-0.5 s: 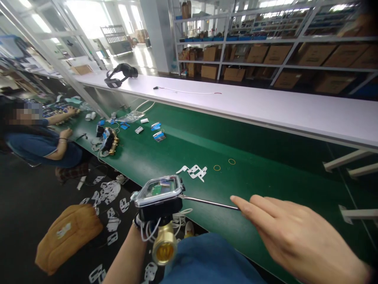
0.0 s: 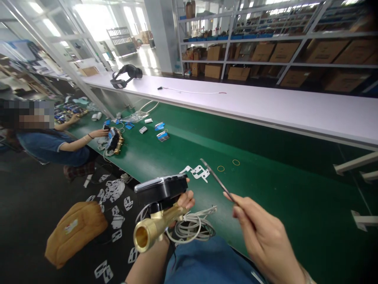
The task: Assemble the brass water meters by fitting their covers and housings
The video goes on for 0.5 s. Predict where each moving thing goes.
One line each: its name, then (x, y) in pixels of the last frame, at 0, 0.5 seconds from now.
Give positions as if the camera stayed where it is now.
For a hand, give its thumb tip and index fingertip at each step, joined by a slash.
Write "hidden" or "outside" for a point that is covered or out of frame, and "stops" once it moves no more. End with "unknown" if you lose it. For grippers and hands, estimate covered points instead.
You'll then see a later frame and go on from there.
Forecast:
right hand: (233, 213)/(222, 195) (238, 216)/(229, 203)

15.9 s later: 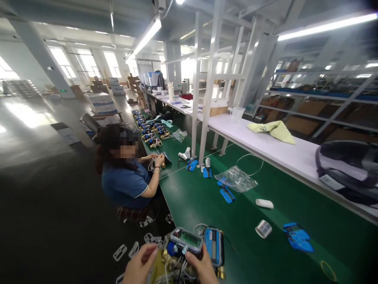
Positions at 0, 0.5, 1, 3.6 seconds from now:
brass water meter with black housing and clear cover: (184, 247) (187, 202) (191, 204) (190, 201)
left hand: (160, 237)/(161, 236) (185, 169)/(186, 171) (185, 178)/(185, 182) (164, 173)/(161, 172)
right hand: (187, 253)/(191, 239) (192, 199)/(193, 205) (194, 207)/(196, 213) (195, 215)/(193, 214)

